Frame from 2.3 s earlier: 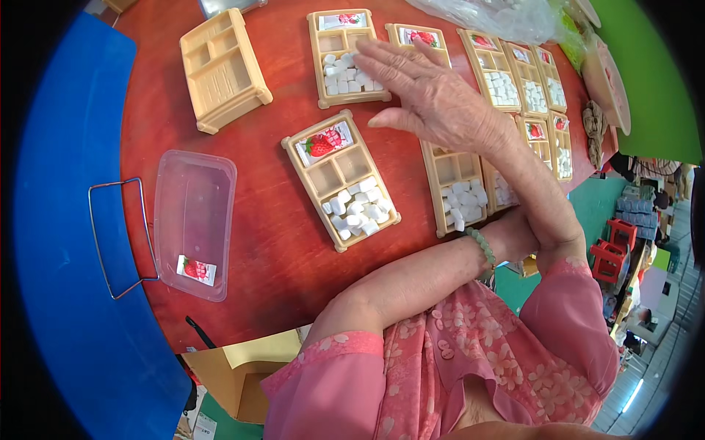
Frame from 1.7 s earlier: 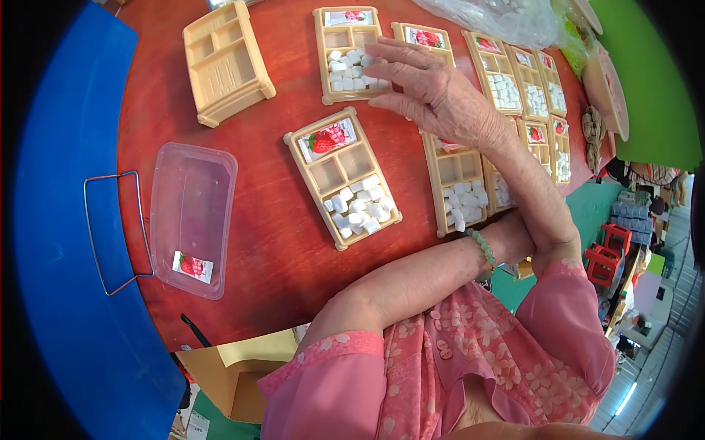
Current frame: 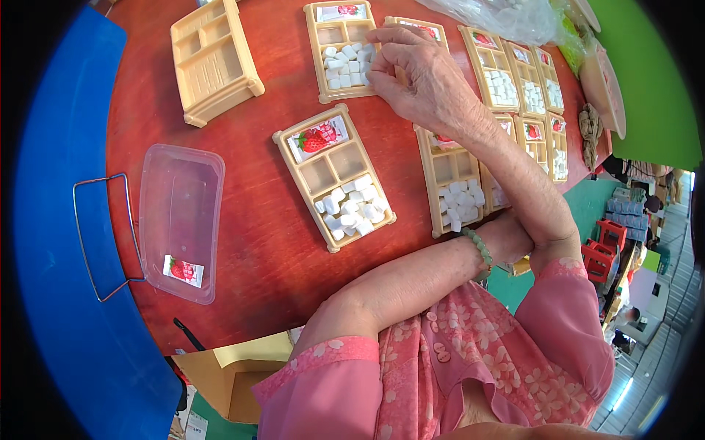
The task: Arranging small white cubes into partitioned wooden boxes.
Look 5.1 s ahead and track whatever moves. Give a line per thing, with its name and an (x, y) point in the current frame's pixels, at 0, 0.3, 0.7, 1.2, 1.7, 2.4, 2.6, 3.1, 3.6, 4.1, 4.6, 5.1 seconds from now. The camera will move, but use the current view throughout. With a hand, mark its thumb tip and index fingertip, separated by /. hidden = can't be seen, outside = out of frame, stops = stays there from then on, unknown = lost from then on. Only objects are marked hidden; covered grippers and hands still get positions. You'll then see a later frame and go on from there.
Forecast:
small white cube: hidden hidden hidden hidden hidden (362, 26) (363, 23) (360, 61) (357, 54) (352, 57) (344, 62) (345, 61)
left hand: (540, 240)/(552, 223) (539, 240)/(551, 223) (540, 238)/(552, 221) (549, 239)/(555, 218) (545, 237)/(558, 224) (547, 219)/(558, 219) (546, 221)/(558, 220) (546, 225)/(558, 215) (550, 231)/(561, 217) (547, 224)/(561, 214) stops
right hand: (378, 75)/(388, 75) (378, 79)/(387, 81) (364, 87)/(369, 58) (363, 152)/(342, 76) (363, 85)/(341, 54) (365, 17)/(370, 23) (366, 22)/(377, 25) (383, 63)/(359, 51) (389, 66)/(361, 54) (373, 57)/(371, 54) (358, 65)/(354, 59) (361, 62)/(358, 57)

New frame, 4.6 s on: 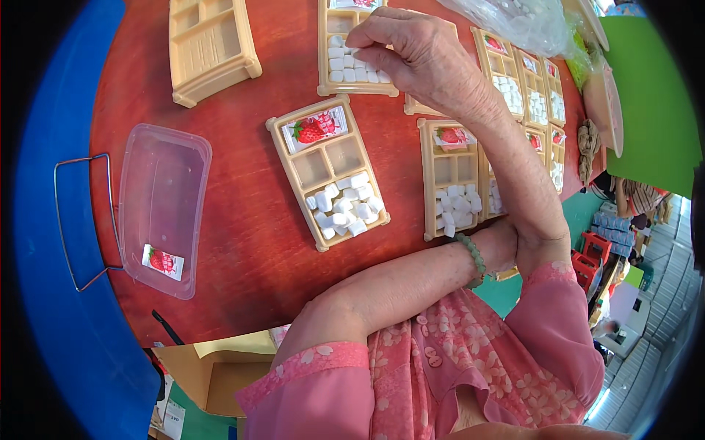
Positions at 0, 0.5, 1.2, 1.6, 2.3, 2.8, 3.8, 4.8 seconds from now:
left hand: (538, 235)/(549, 222) (537, 231)/(549, 227) (539, 230)/(552, 225) (529, 249)/(541, 237) (534, 258)/(544, 254) (451, 293)/(463, 284) (344, 229)/(339, 182) (338, 226)/(328, 177)
right hand: (366, 55)/(362, 48) (369, 52)/(367, 46) (343, 86)/(344, 24) (332, 114)/(332, 26) (397, 170)/(381, 155) (409, 218)/(401, 159) (356, 253)/(357, 190) (354, 262)/(341, 220)

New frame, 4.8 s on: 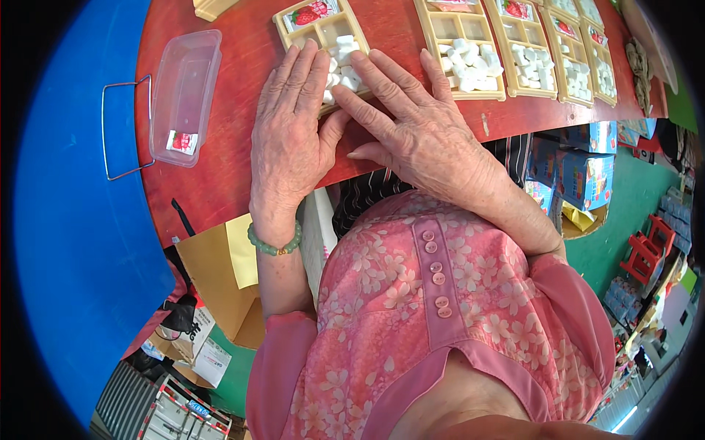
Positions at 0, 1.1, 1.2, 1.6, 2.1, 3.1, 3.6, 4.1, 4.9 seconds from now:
handful of small white cubes: hidden hidden hidden hidden hidden (382, 9) (372, 31) (364, 52) (377, 69)
left hand: (344, 108)/(324, 53) (336, 103)/(327, 54) (341, 103)/(323, 49) (349, 106)/(323, 48) (349, 107)/(311, 44) (344, 107)/(306, 54) (326, 107)/(314, 69) (321, 107)/(314, 71) (315, 109)/(310, 101)
right hand: (363, 150)/(337, 91) (370, 149)/(352, 77) (368, 151)/(351, 74) unknown

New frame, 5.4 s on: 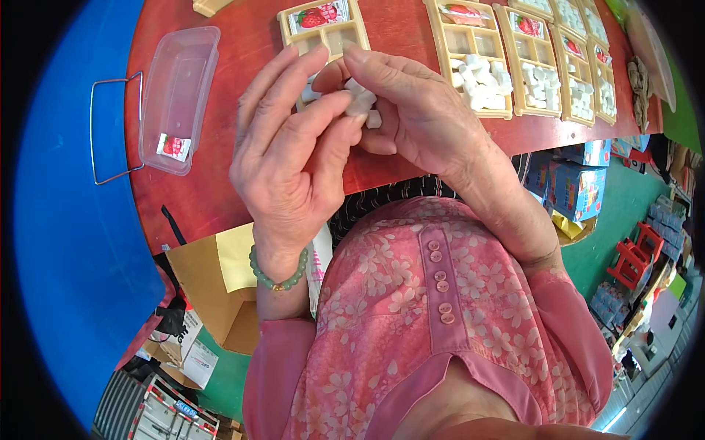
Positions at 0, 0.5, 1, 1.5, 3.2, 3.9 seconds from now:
partitioned wooden box with white cubes and strawberry packet: (329, 55) (329, 55) (329, 55) (329, 55) (329, 55) (315, 63)
handful of small white cubes: (361, 103) (386, 90) (410, 77) (395, 55) (382, 63) hidden
left hand: (351, 113)/(342, 93) (301, 89)/(305, 59) (304, 78)/(307, 64) (282, 59)/(291, 52) (303, 106)/(296, 71) (306, 106)/(311, 84)
right hand: (352, 52)/(317, 82) (370, 51)/(359, 90) (358, 71)/(351, 84) (336, 57)/(334, 44) (335, 68)/(333, 60) (319, 80)/(321, 73)

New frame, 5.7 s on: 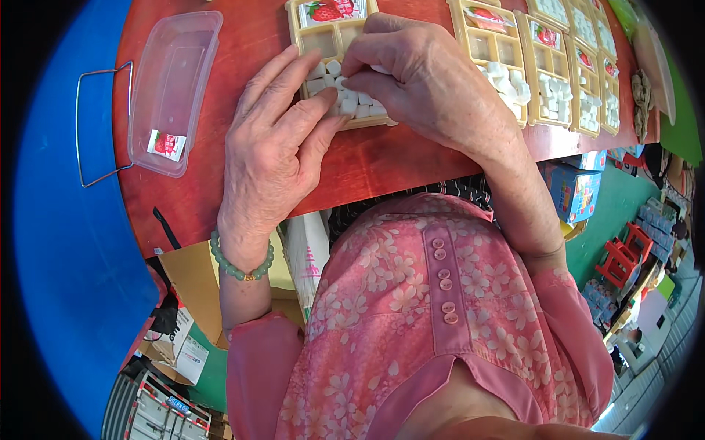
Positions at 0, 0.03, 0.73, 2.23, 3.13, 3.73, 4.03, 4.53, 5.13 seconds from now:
partitioned wooden box with white cubes and strawberry packet: (340, 58) (341, 59) (339, 59) (341, 59) (366, 48) (343, 48) stops
handful of small white cubes: (380, 69) (378, 66) hidden hidden hidden hidden (523, 100) (549, 123) (536, 113)
small white cube: hidden hidden hidden hidden hidden hidden (456, 103) (463, 107) (494, 84)
left hand: (327, 115)/(327, 91) (329, 116)/(327, 92) (334, 125)/(342, 99) (329, 122)/(329, 78) (384, 152)/(362, 60) (467, 121)/(470, 92) (455, 122)/(457, 98) (459, 119)/(459, 102) (477, 74)/(498, 56)
right hand: (353, 74)/(352, 66) (351, 72)/(350, 64) (360, 80)/(351, 68) (380, 91)/(378, 80) (456, 97)/(458, 86) (489, 102)/(497, 80) (494, 91)/(503, 81) (561, 85)/(531, 75) (539, 65)/(516, 58)

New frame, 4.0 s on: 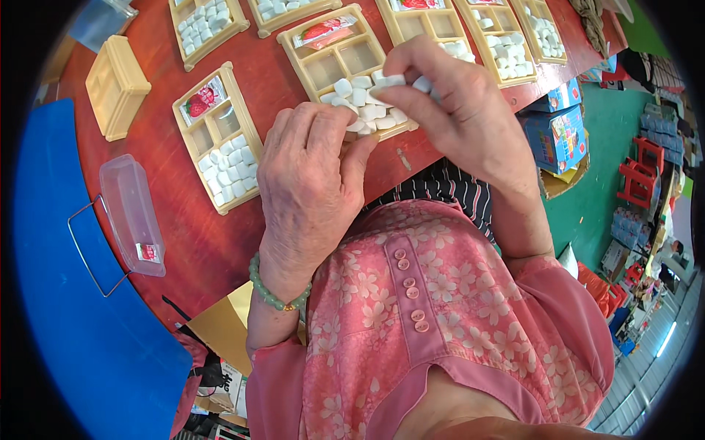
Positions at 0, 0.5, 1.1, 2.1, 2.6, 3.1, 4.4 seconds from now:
handful of small white cubes: (423, 85) (449, 103) (423, 103) (400, 84) (426, 79) (484, 165) hidden
small white cube: (354, 124) (356, 129) (353, 103) hidden hidden hidden hidden
left hand: (364, 141)/(348, 121) (360, 141)/(345, 129) (331, 103)/(341, 72) (353, 136)/(336, 87) (379, 176)/(377, 149) (394, 241)/(400, 227) (362, 149)/(359, 122)
right hand: (386, 92)/(392, 75) (447, 50)/(406, 59) (401, 47)/(373, 55) (351, 97)/(358, 88) (385, 89)/(383, 83) (451, 172)/(447, 169) (366, 118)/(360, 102)

